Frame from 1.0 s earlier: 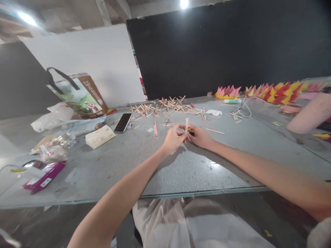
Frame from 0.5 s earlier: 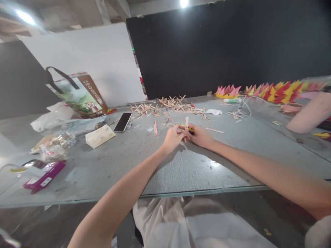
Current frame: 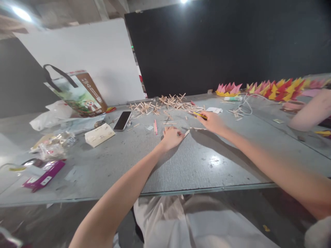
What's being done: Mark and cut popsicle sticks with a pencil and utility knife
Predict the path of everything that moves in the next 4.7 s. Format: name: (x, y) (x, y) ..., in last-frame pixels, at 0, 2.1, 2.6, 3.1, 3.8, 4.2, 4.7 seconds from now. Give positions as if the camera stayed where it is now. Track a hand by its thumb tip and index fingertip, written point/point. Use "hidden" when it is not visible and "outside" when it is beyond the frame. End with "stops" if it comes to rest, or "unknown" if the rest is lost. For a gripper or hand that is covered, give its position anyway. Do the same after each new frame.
yellow and black utility knife: (202, 116) hidden (211, 114) (205, 122) (204, 124) stops
stacked wooden popsicle sticks: (186, 134) (185, 136) (188, 137) (193, 140) stops
left hand: (184, 135)/(182, 139) (188, 140)/(185, 134) (193, 143)/(189, 133) (198, 148)/(194, 137) stops

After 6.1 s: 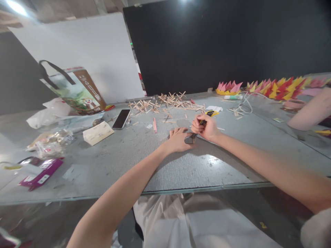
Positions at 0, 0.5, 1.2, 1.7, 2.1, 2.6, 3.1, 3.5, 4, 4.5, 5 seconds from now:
left hand: (198, 147)/(195, 138) (198, 147)/(194, 138) (198, 149)/(194, 141) (195, 151)/(195, 138) (187, 143)/(189, 140) (184, 142)/(184, 144) unknown
right hand: (197, 119)/(202, 124) (197, 119)/(202, 125) (192, 123)/(202, 128) (190, 125)/(201, 131) (189, 127)/(201, 133) (191, 123)/(201, 130) (192, 123)/(202, 130) stops

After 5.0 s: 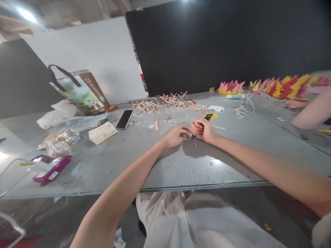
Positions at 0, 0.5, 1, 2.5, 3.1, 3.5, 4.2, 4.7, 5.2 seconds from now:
left hand: (181, 138)/(190, 141) (178, 136)/(188, 139) (180, 141)/(188, 145) (190, 140)/(193, 138) (195, 148)/(194, 141) (195, 148)/(194, 141) (195, 148)/(194, 140) (183, 138)/(189, 139) (183, 140)/(186, 141)

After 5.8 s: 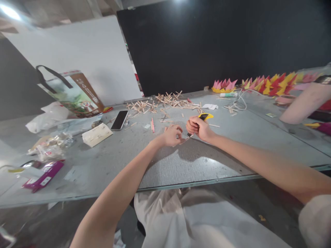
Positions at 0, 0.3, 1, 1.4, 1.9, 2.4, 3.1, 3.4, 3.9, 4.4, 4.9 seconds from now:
left hand: (186, 140)/(179, 143) (187, 141)/(188, 136) (188, 144)/(190, 137) (188, 144)/(190, 137) (187, 144)/(189, 137) (178, 138)/(188, 136) (175, 135)/(184, 135) (175, 134)/(183, 137) (176, 138)/(187, 142) (176, 136)/(186, 137) (176, 139)/(185, 143)

